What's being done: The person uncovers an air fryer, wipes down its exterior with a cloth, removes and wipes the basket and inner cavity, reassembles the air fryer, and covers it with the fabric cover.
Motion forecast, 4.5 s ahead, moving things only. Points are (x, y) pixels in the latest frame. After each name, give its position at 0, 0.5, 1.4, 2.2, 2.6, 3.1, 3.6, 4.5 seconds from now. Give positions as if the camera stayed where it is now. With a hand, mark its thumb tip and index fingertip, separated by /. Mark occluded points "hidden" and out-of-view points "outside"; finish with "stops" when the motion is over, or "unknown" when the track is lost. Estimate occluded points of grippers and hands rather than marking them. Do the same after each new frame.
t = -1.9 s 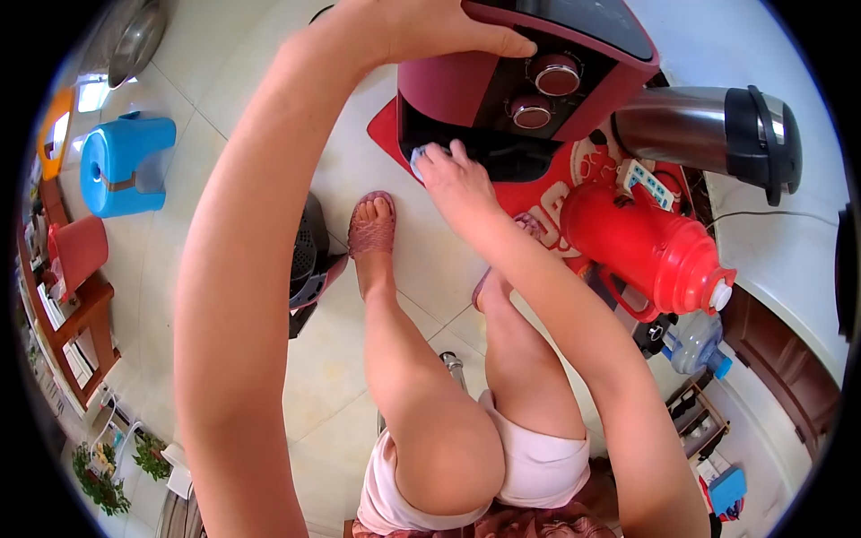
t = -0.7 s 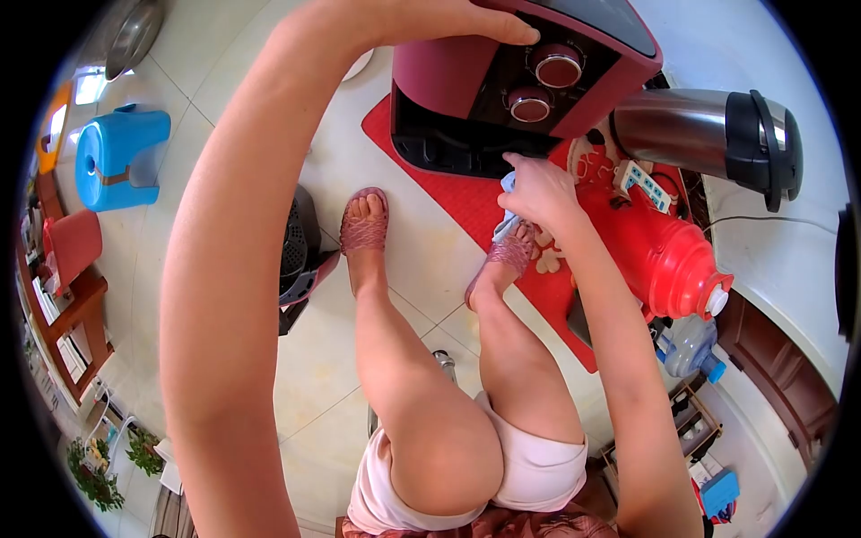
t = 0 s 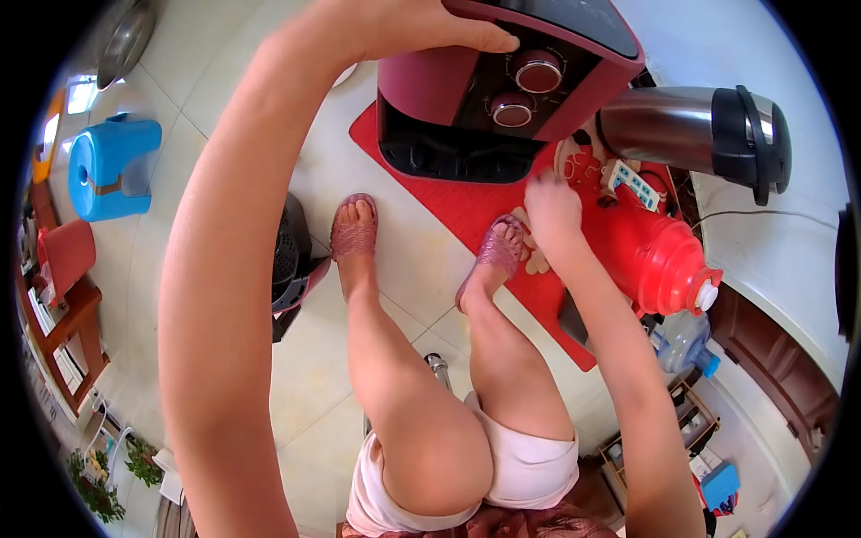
maroon air fryer: (498, 78) (494, 79) (499, 79) (505, 75) (500, 76) (498, 93) (489, 89) (484, 94)
black air fryer basket: (295, 262) (295, 262) (295, 262) (295, 262) (295, 262) (295, 262) (295, 262) (249, 255)
small pale blue wiping cloth: (506, 161) (534, 195) (445, 197) (456, 133) (422, 206) (503, 291) (520, 311) (438, 309)
left hand: (496, 43)/outside (493, 35)/outside (487, 49)/outside (499, 24)/outside (494, 56)/outside (441, 187)/(473, 109) (428, 204)/(447, 123) (277, 321)/(263, 319)
right hand: (542, 200)/(536, 183) (543, 203)/(536, 183) (455, 200)/(448, 176) (465, 137)/(462, 129) (428, 233)/(406, 215) (492, 282)/(502, 262) (511, 309)/(522, 279) (433, 299)/(434, 280)

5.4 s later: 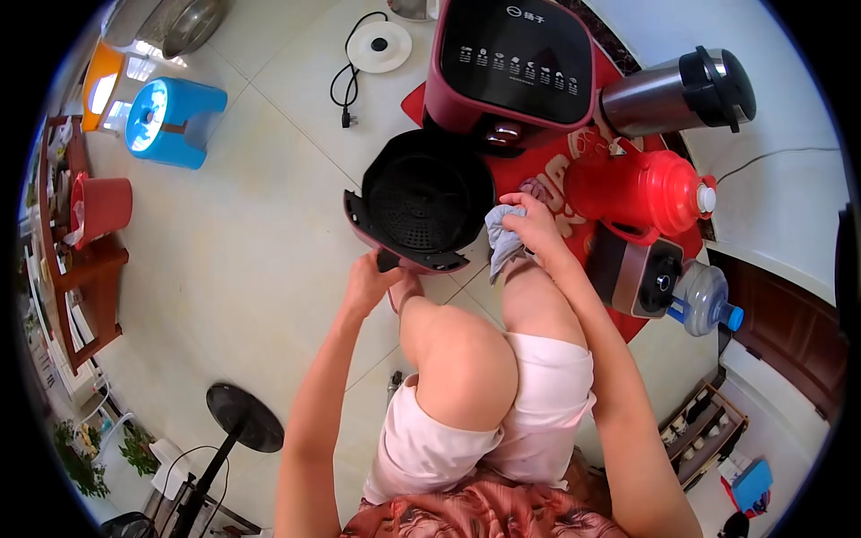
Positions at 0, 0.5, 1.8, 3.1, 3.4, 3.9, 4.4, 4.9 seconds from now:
black air fryer basket: (424, 202) (470, 180) (471, 149) (481, 151) stops
small pale blue wiping cloth: (503, 237) (534, 227) (587, 147) (577, 157) (572, 211) (553, 147) (511, 150) (493, 164)
left hand: (401, 271)/(392, 261) (467, 242)/(450, 231) (507, 173)/(490, 170) (467, 154)/(463, 148) (431, 115)/(421, 99) (471, 69)/(476, 33) (542, 63)/(553, 40) (544, 70)/(553, 43)
right hand: (503, 220)/(504, 201) (539, 213)/(539, 198) (575, 117)/(604, 84) (568, 115)/(593, 99) (574, 181)/(583, 167) (577, 135)/(584, 138) (518, 145)/(530, 142) (509, 168)/(515, 173)

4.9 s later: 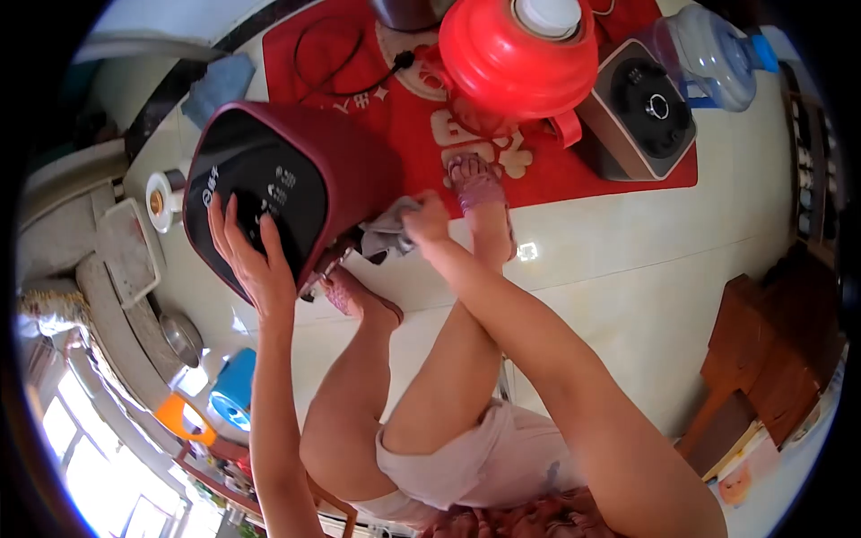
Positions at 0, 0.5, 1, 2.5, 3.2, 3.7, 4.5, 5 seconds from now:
maroon air fryer: (285, 195) (285, 195) (285, 195) (285, 195) (285, 195) (285, 195) (283, 193) (329, 176)
black air fryer basket: (366, 243) (366, 243) (366, 243) (366, 243) (366, 243) (366, 243) (360, 262) (363, 254)
small pale blue wiping cloth: (389, 229) (392, 177) hidden (604, 488) (402, 434) (373, 431) (322, 208) (376, 137)
black air fryer power cord with plug: (347, 74) (347, 74) (332, 68) (425, 390) (312, 386) (262, 333) (186, 249) (222, 226)
left hand: (264, 218)/(234, 197) (259, 227)/(226, 201) (265, 230)/(233, 203) (497, 378)/(499, 363) (341, 394)/(357, 379) (250, 330)/(253, 324) (206, 254)/(200, 241) (228, 232)/(261, 207)
right hand: (401, 213)/(413, 203) (376, 149)/(385, 142) (376, 105)/(368, 93) (535, 462)/(527, 443) (363, 424)/(367, 406) (333, 409)/(324, 384) (273, 164)/(269, 156) (340, 111)/(336, 119)

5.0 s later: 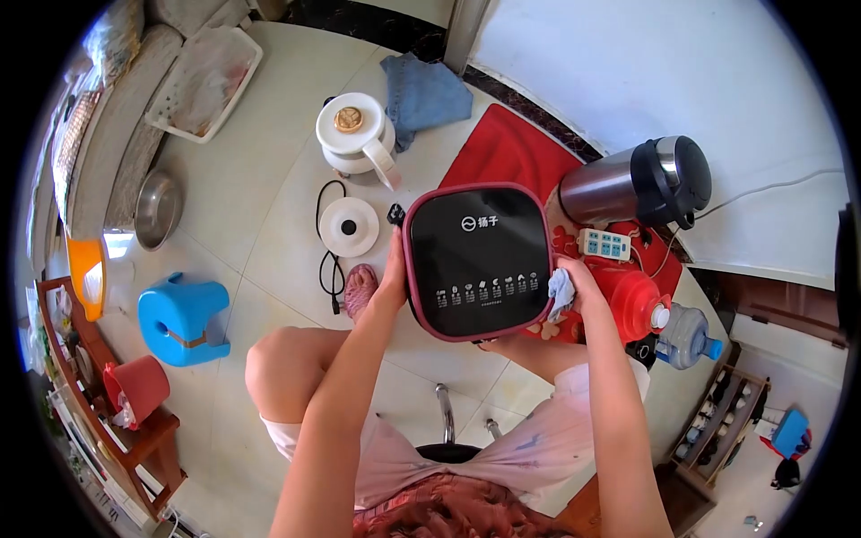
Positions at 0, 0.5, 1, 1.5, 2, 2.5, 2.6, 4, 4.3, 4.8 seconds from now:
black air fryer basket: (474, 333) (472, 327) (471, 322) (471, 322) (471, 322) (471, 322) (471, 322) (505, 340) (516, 338) (516, 338)
small pale blue wiping cloth: (560, 293) (560, 293) (533, 349) (481, 422) (432, 403) (436, 420) (431, 416) (467, 385) (475, 379) (466, 364)
black air fryer power cord with plug: (397, 218) (393, 217) (364, 258) (438, 430) (499, 410) (532, 419) (557, 435) (526, 398) (520, 379) (579, 312)
left hand: (395, 226)/(420, 232) (396, 231)/(401, 232) (382, 259)/(386, 240) (410, 367)/(420, 359) (415, 397)/(416, 392) (457, 433)/(473, 418) (451, 422)/(469, 403) (465, 377)/(461, 360) (435, 348)/(433, 342) (444, 337)/(441, 322)
right hand: (555, 262)/(543, 258) (557, 257)/(549, 247) (532, 310)/(522, 299) (473, 393)/(464, 381) (441, 373)/(431, 358) (435, 390)/(434, 378) (438, 383)/(438, 372) (478, 360)/(480, 347) (497, 353)/(493, 344) (488, 332)/(488, 325)

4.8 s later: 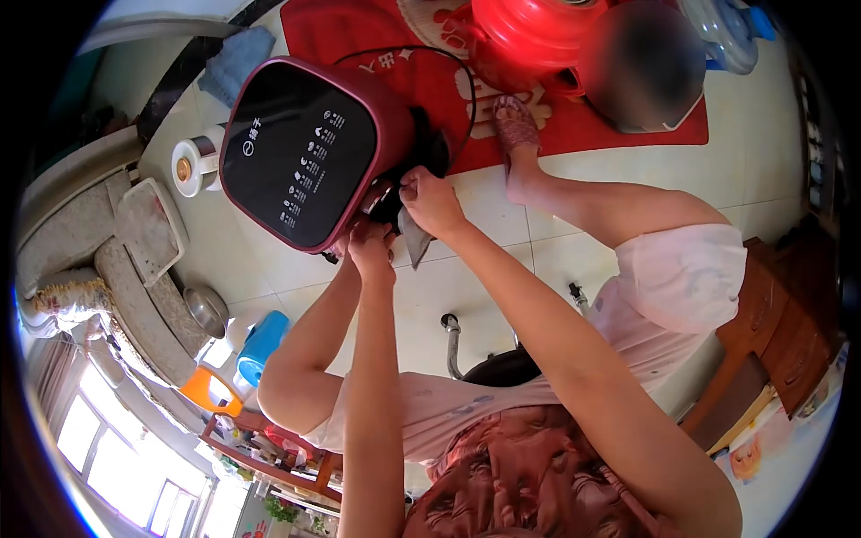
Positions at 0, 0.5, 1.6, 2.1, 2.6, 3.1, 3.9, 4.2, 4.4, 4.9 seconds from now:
black air fryer basket: (420, 161) (420, 161) (420, 161) (420, 161) (420, 161) (420, 161) (407, 178) (412, 182) stops
small pale blue wiping cloth: (414, 237) (465, 160) (444, 266) (428, 196) (440, 208) (437, 208) (426, 238) (438, 217) (431, 182) (433, 148)
black air fryer power cord with plug: (457, 81) (434, 62) (382, 91) (382, 91) (382, 91) (382, 91) (382, 91) hidden hidden hidden
left hand: (382, 224)/(374, 212) (411, 228)/(407, 217) (413, 207)/(416, 195) (406, 234)/(394, 224) (405, 205)/(386, 199) (375, 240)/(347, 234) (319, 203)/(298, 178) (274, 221)/(249, 204) (255, 224)/(238, 213) (232, 198)/(258, 185)
right hand: (408, 186)/(409, 178) (466, 122)/(467, 123) (423, 214)/(427, 217) (421, 159)/(428, 157) (423, 173)/(430, 153) (416, 168)/(420, 160) (418, 197)/(425, 171) (446, 171)/(448, 152) (437, 134)/(436, 114) (414, 100)/(405, 83)

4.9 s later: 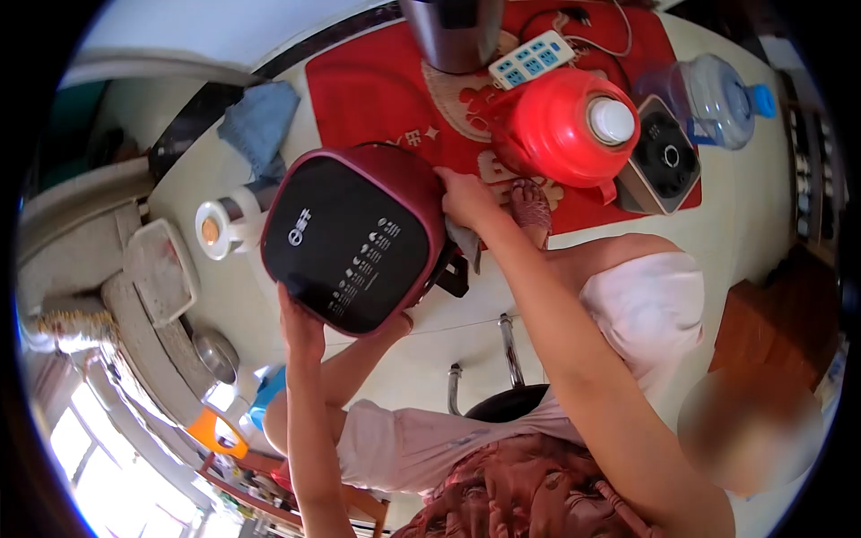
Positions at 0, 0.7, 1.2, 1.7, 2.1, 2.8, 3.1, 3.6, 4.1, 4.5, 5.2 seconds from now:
maroon air fryer: (352, 239) (344, 255) (359, 228) (367, 217) (374, 204) (398, 209) (397, 217) (335, 90) (316, 83) (303, 73) (275, 81)
black air fryer basket: (448, 269) (448, 269) (448, 269) (442, 272) (441, 264) (406, 240) (385, 225) (347, 198) (320, 169) (306, 158) (303, 160)
small pale blue wiping cloth: (465, 242) (493, 280) (483, 256) (487, 304) (501, 293) (462, 230) (470, 247) (395, 138) (364, 109) (353, 93) (369, 100)
blue denim fabric cover: (258, 124) (258, 124) (258, 124) (258, 124) (258, 124) (258, 124) (258, 124) (258, 124) (258, 124) (258, 124) (143, 153)
left hand: (277, 280)/(299, 265) (291, 311)/(302, 290) (390, 288)/(392, 291) (339, 305)/(339, 286) (342, 301)/(341, 283) (365, 254)/(381, 242) (353, 242)/(369, 228) (303, 134)/(319, 126) (296, 123)/(311, 121) (283, 125)/(288, 126) (123, 189)/(128, 188)
right hand: (450, 196)/(440, 176) (440, 251)/(447, 229) (424, 227)/(428, 201) (456, 280)/(464, 258) (467, 271)/(473, 252) (398, 204)/(404, 177) (409, 235)/(406, 174) (332, 99)/(356, 71) (311, 79)/(335, 57) (301, 66)/(323, 46) (310, 69)/(331, 43)

